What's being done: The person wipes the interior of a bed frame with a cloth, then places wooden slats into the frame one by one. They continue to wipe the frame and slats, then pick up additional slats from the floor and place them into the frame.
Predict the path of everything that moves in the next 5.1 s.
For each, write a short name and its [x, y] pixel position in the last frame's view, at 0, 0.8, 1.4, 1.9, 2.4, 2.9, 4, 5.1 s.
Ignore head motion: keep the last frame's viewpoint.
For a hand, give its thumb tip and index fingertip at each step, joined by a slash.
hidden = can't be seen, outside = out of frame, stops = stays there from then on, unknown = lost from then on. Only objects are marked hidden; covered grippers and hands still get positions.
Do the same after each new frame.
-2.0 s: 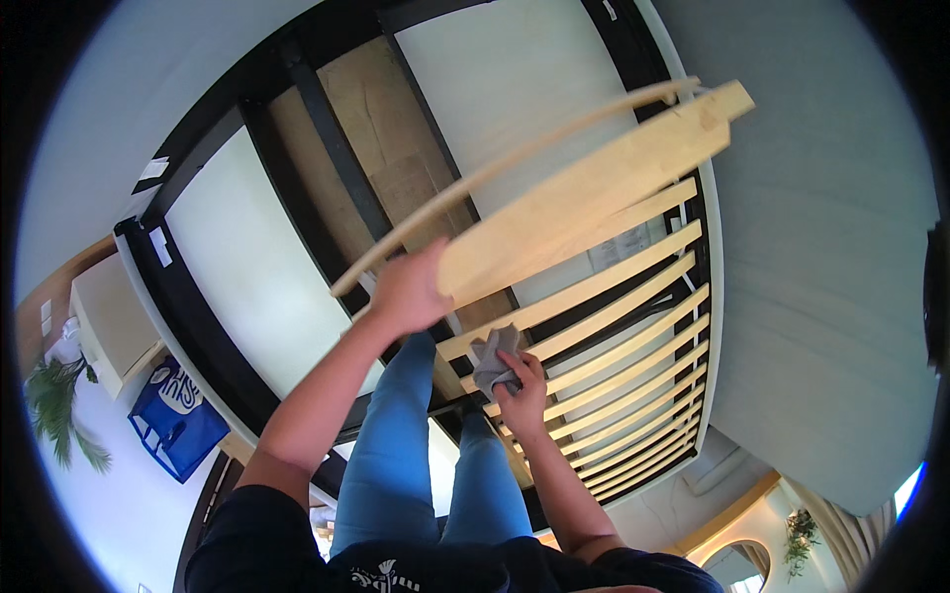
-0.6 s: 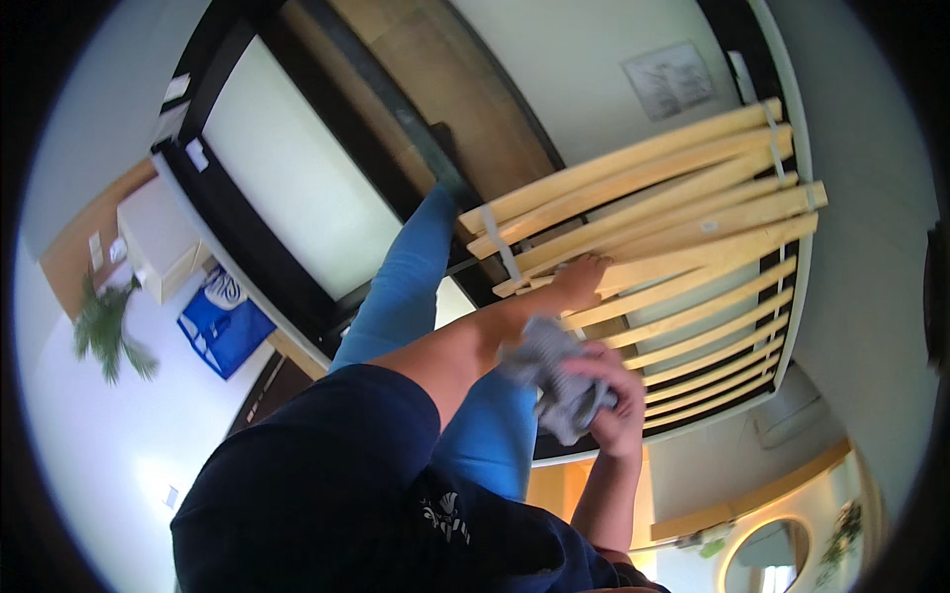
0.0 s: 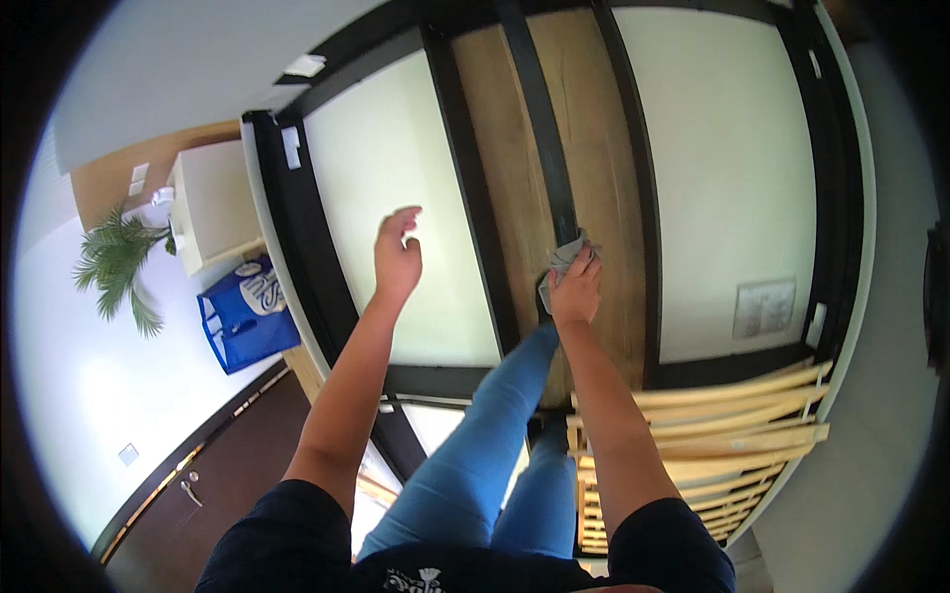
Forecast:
grey cleaning cloth: [566, 262] [532, 69] outside outside [623, 66] [652, 320] [784, 158] [780, 64]
left hand: [408, 244]/[419, 211] [486, 387]/[488, 353] [514, 401]/[503, 365] [519, 401]/[511, 368] [504, 390]/[500, 359] [507, 414]/[506, 385] outside [639, 24]/[661, 1]
right hand: [553, 268]/[589, 242] [526, 85]/[541, 67] outside outside [628, 88]/[624, 54] [642, 340]/[657, 326] [812, 174]/[822, 203] [763, 65]/[778, 63]

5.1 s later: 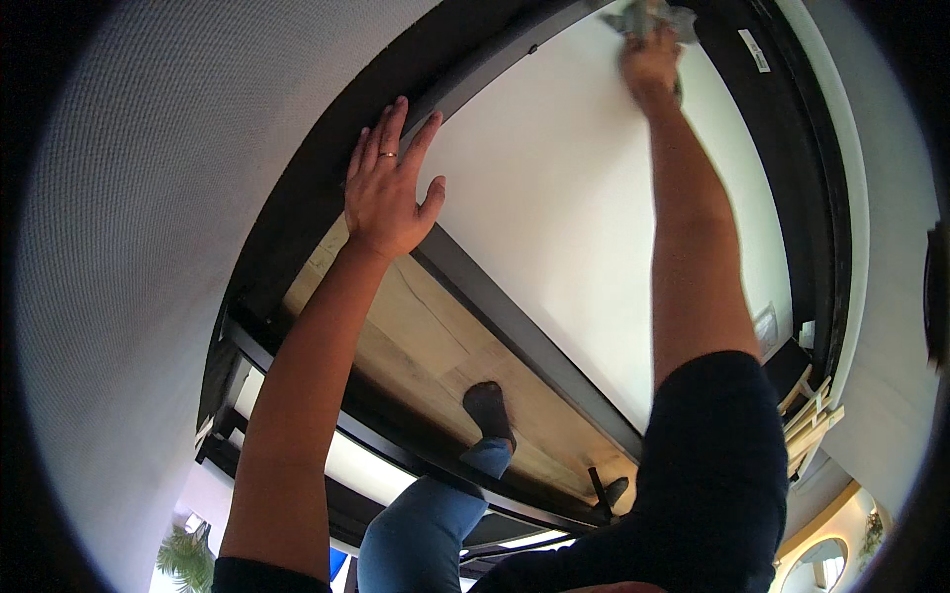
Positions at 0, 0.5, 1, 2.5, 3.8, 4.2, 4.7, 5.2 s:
grey cleaning cloth: [652, 24] [661, 15] [647, 3] [593, 160] [729, 141] [489, 175] [567, 270] [697, 265]
left hand: [433, 176]/[438, 112] [440, 180]/[448, 108] [427, 191]/[437, 121] [402, 185]/[411, 127] [417, 188]/[426, 125] [405, 181]/[419, 127] [380, 130]/[418, 86] [384, 114]/[415, 77]
right hand: [631, 41]/[648, 23] [644, 24]/[668, 7] [617, 20]/outside [563, 189]/[547, 151] [709, 116]/[738, 116] [434, 180]/[427, 144] [538, 313]/[525, 283] [683, 238]/[706, 232]

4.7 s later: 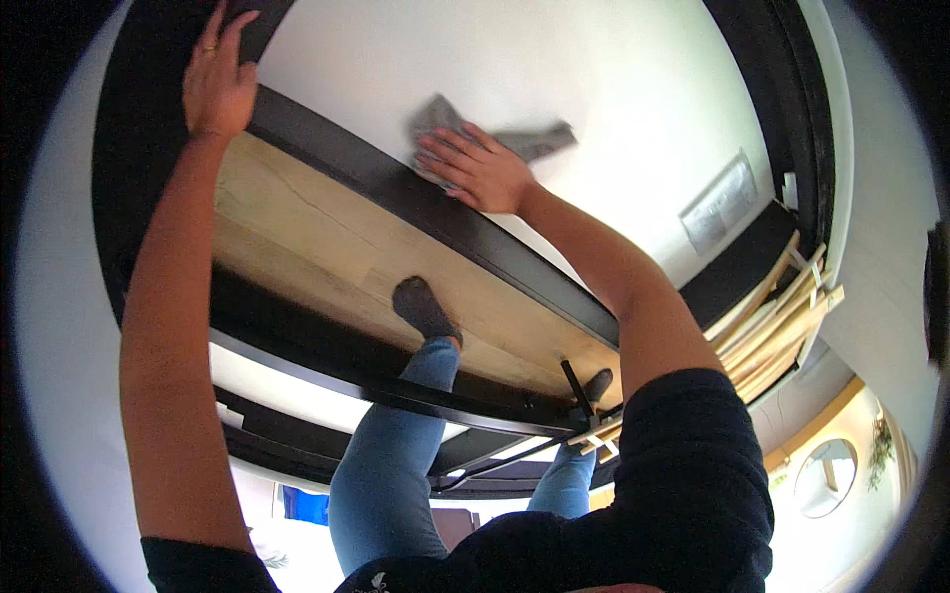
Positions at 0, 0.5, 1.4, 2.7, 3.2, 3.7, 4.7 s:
grey cleaning cloth: [472, 136] [635, 113] [624, 137] [699, 487] [690, 502] [680, 466] [666, 470]
bundle of strapped wooden slats: [763, 335] [763, 335] [763, 335] [763, 335] [763, 335] [763, 335] [739, 385]
left hand: [234, 59]/[252, 7] [237, 44]/[252, 1] [255, 72]/[264, 20] [536, 518]/[560, 483] [672, 525]/[666, 515] [636, 506]/[625, 502] [700, 412]/[716, 395]
right hand: [450, 190]/[426, 161] [609, 83]/[639, 75] [608, 108]/[645, 112] [703, 498]/[710, 484] [692, 504]/[689, 506] [677, 478]/[676, 474] [693, 463]/[690, 454]

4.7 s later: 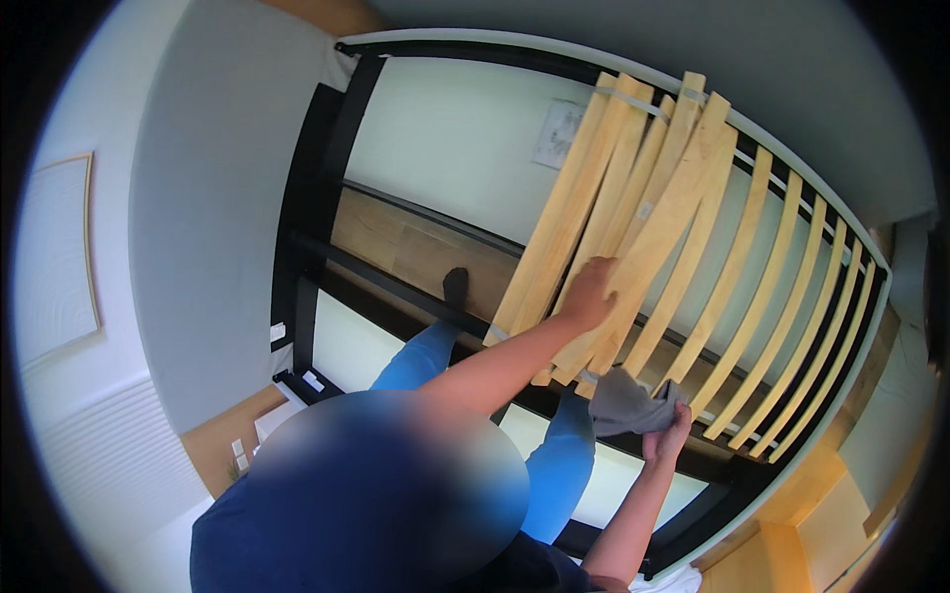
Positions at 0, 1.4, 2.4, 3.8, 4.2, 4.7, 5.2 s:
grey cleaning cloth: [629, 405] [419, 49] [395, 56] [388, 50] [393, 45] [398, 48] [371, 69]
bundle of strapped wooden slats: [612, 230] [324, 95] stops
left hand: [613, 294]/[612, 262] [377, 220]/[380, 206] [372, 214]/[375, 203] stops
right hand: [681, 398]/[671, 385] [411, 47]/[420, 44] [376, 53]/[371, 43] [372, 52]/[369, 43] [376, 52]/[382, 47] [383, 48]/[385, 41] [364, 65]/[356, 57]

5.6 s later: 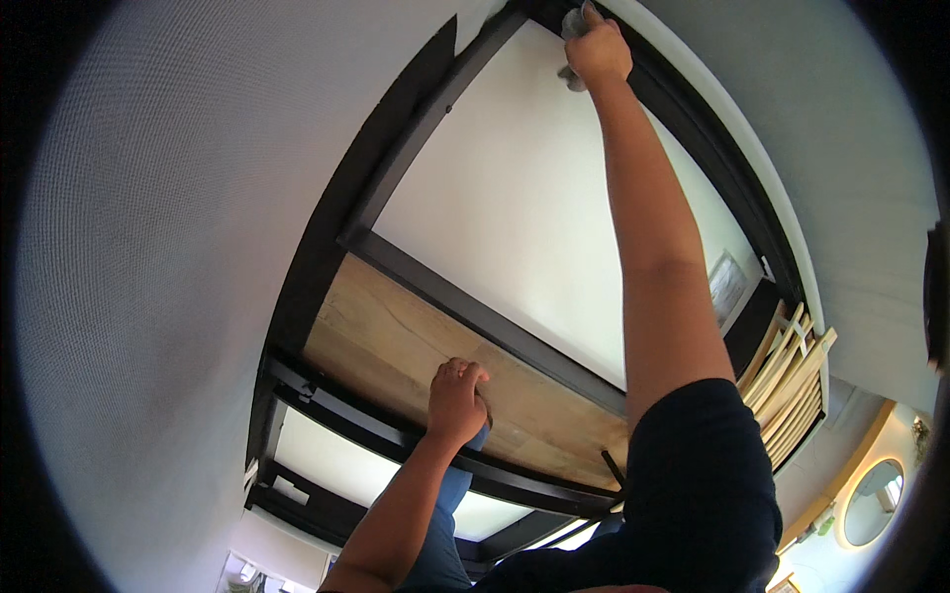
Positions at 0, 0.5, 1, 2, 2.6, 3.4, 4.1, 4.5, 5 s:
grey cleaning cloth: [574, 39] [613, 82] [754, 286] [698, 477] [724, 546] [718, 533] stops
bundle of strapped wooden slats: [778, 371] [778, 371] [778, 371] [778, 371] [690, 374] [746, 453] [776, 512] [773, 505] [698, 465]
left hand: [473, 394]/[484, 378] [479, 404]/[487, 388] [510, 433]/[524, 421] [607, 451]/[612, 441] [658, 434]/[669, 404] [673, 453]/[686, 418] [751, 493]/[752, 469] [769, 547]/[774, 515] [741, 550]/[746, 530]
right hand: [592, 39]/[600, 13] [636, 94]/[651, 54] [768, 291]/[796, 285] [726, 493]/[729, 468] [734, 555]/[735, 549] [718, 453]/[732, 449] [731, 506]/[744, 496] [726, 563]/[752, 533] [694, 582]/[704, 557]

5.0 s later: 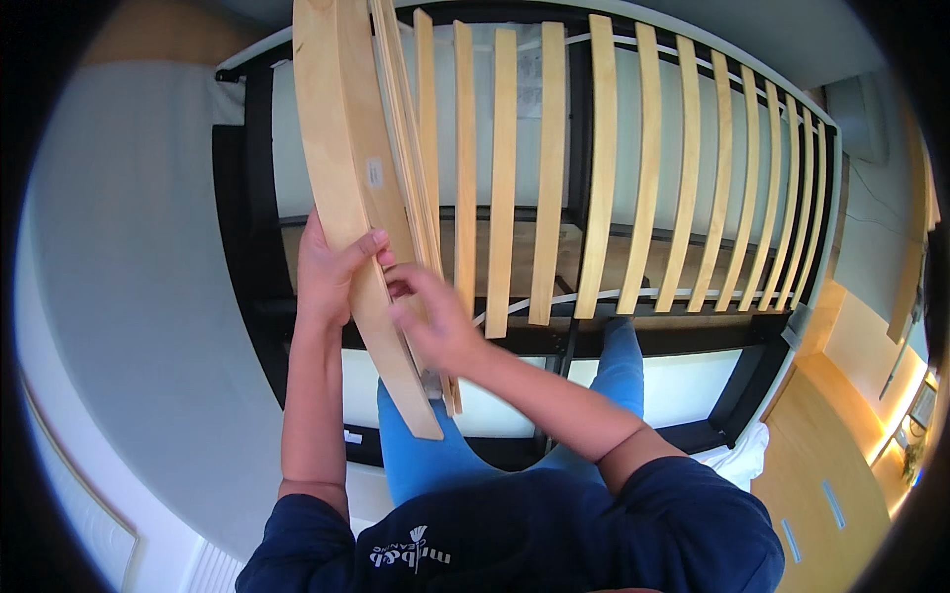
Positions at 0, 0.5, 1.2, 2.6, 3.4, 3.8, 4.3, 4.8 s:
bundle of strapped wooden slats: [401, 200] [408, 249] [445, 271] [459, 235] [564, 287] [592, 289] [583, 305] [568, 304]
left hand: [382, 231]/[359, 208] [293, 219]/[298, 200] [363, 205]/[357, 192] [401, 253]/[413, 205] [523, 237]/[563, 234] [527, 232]/[564, 218] [527, 235]/[556, 212] [566, 248]/[577, 224]
right hand: [395, 302]/[399, 269] [502, 235]/[517, 230] [496, 309]/[503, 291] [513, 376]/[518, 334] [572, 384]/[580, 337] [599, 394]/[606, 344] [599, 397]/[614, 351] [590, 401]/[600, 355]

